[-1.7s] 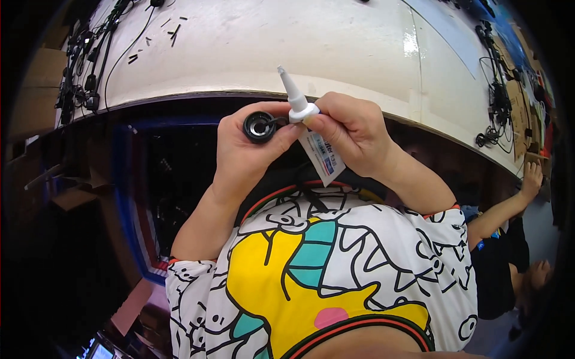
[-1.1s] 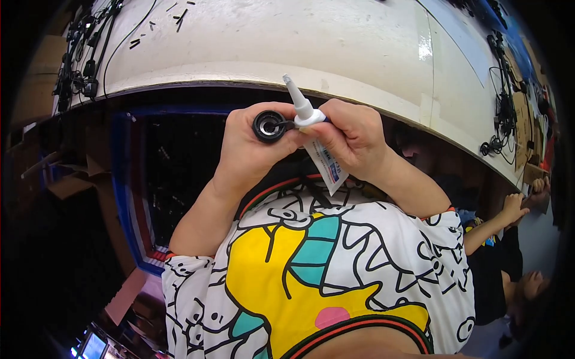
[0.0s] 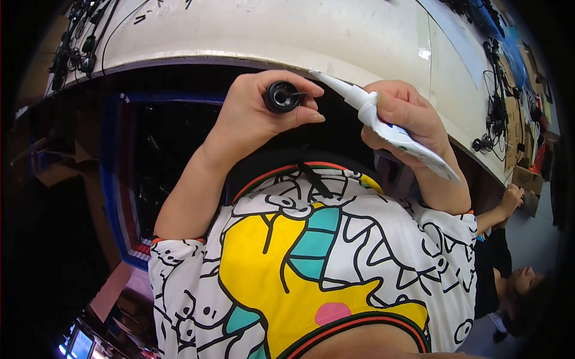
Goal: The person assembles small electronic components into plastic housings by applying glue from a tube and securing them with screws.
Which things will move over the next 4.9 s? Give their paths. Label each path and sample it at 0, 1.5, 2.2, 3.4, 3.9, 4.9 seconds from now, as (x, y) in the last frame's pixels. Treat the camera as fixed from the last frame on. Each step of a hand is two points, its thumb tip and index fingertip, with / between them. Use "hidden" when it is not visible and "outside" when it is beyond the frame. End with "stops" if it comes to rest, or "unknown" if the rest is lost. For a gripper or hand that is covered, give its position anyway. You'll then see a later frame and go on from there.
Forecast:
white glue tube: (395, 137) (371, 141) (389, 161) (417, 98) (458, 59) (458, 59)
black lamp housing with wired LED: (281, 97) (295, 109) (283, 105) (317, 93) (322, 65) (332, 55)
left hand: (318, 120)/(318, 97) (332, 130)/(334, 104) (313, 120)/(321, 94) (327, 120)/(337, 81) (337, 95)/(329, 35) (347, 83)/(346, 24)
right hand: (381, 97)/(364, 116) (362, 108)/(351, 117) (354, 113)/(348, 144) (422, 66)/(408, 76) (351, 153)/(346, 141) (292, 126)/(288, 123)

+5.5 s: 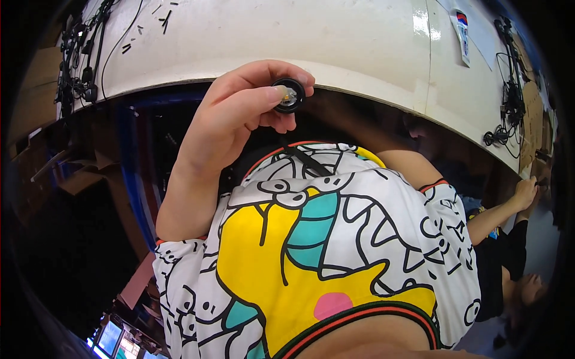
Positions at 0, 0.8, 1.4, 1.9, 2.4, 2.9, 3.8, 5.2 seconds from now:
black lamp housing with wired LED: (287, 95) (285, 102) (279, 134) (280, 138) (274, 124) (274, 127) (285, 113) (290, 134)
left hand: (271, 88)/(300, 77) (292, 121)/(307, 83) (271, 141)/(300, 117) (273, 152)/(299, 133) (271, 128)/(286, 112) (276, 133)/(286, 119) (274, 111)/(295, 103) (288, 132)/(302, 122)

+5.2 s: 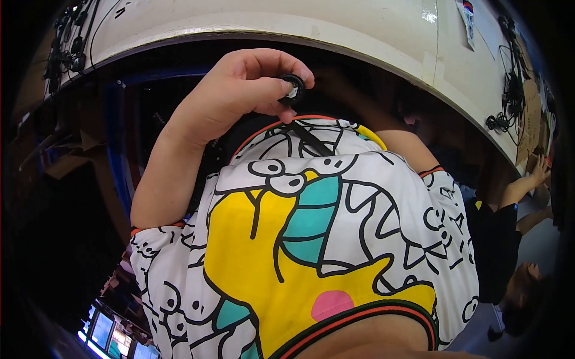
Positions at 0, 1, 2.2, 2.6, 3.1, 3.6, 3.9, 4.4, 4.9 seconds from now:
black lamp housing with wired LED: (291, 90) (225, 10) (236, 1) (267, 6) (298, 21) (270, 23) (267, 21) (267, 25) (305, 25)
black ring cap: hidden hidden outside outside outside outside outside outside (322, 4)
small clear lens: hidden hidden outside outside (302, 18) (271, 19) (268, 18) (268, 23) hidden
left hand: (289, 86)/(304, 79) (229, 26)/outside (240, 16)/(267, 4) (277, 25)/(289, 10) (307, 40)/(309, 25) (286, 42)/(292, 22) (283, 38)/(288, 23) (278, 41)/(287, 25) (311, 47)/(313, 29)
right hand: (305, 85)/(298, 82) outside outside outside (319, 21)/outside outside outside outside (332, 26)/outside

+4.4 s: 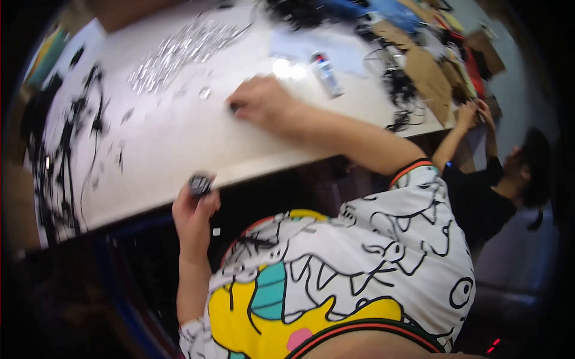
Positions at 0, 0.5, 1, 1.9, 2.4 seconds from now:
black lamp housing with wired LED: (199, 185) (221, 175) (228, 182) (231, 185) (250, 184)
black ring cap: (234, 107) (218, 173) (230, 181) (238, 173) (263, 177)
left hand: (210, 195)/(211, 178) (230, 190)/(227, 174) (237, 192)/(235, 177) (246, 193)/(239, 179) (259, 193)/(251, 178)
right hand: (241, 114)/(234, 102) (231, 177)/(210, 166) (245, 188)/(224, 173) (245, 194)/(239, 163) (256, 177)/(257, 159)

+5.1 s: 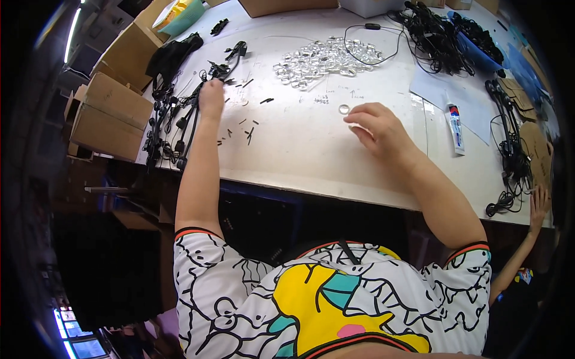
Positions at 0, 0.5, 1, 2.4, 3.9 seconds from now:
black lamp housing with wired LED: (240, 48) (144, 104) (300, 218) (302, 206) (358, 230)
left hand: (219, 78)/(219, 86) (123, 114)/(147, 109) (224, 183)/(249, 183) (203, 210)/(210, 179) (324, 216)/(327, 216)
right hand: (359, 130)/(353, 124) (371, 115)/(379, 81) (338, 236)/(344, 233) (360, 213)/(355, 207) (351, 227)/(353, 223)

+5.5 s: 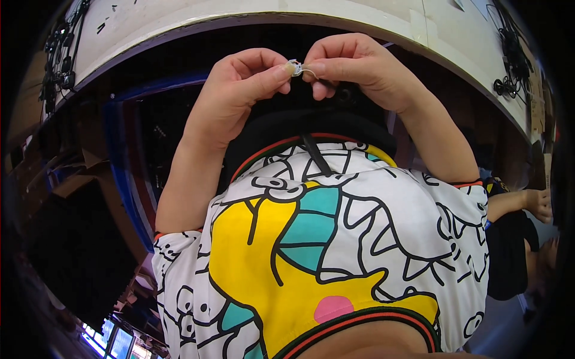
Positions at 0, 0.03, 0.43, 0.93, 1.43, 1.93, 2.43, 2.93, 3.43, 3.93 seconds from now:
white glue tube: (458, 4) (458, 4) (458, 4) (458, 4) (458, 4) (458, 4) (458, 4) outside (300, 86) (305, 99)
black lamp housing with wired LED: (345, 92) (345, 92) (336, 84) (330, 82) (325, 81) (319, 80) (237, 17) (206, 19) (228, 60) (237, 67)
left hand: (288, 71)/(291, 70) (288, 70)/(292, 70) (286, 53)/(296, 58) (293, 66)/(294, 68) (281, 50)/(284, 60) (294, 76)/(286, 43) (278, 12)/(272, 11) (255, 22)/(247, 10) (275, 62)/(271, 43) (280, 72)/(274, 57)
right hand: (313, 66)/(309, 77) (313, 67)/(308, 78) (324, 54)/(315, 50) (321, 59)/(314, 52) (315, 69)/(310, 61) (312, 36)/(302, 32) (323, 58)/(312, 49) outside (281, 55)/(298, 47) (276, 64)/(295, 62)

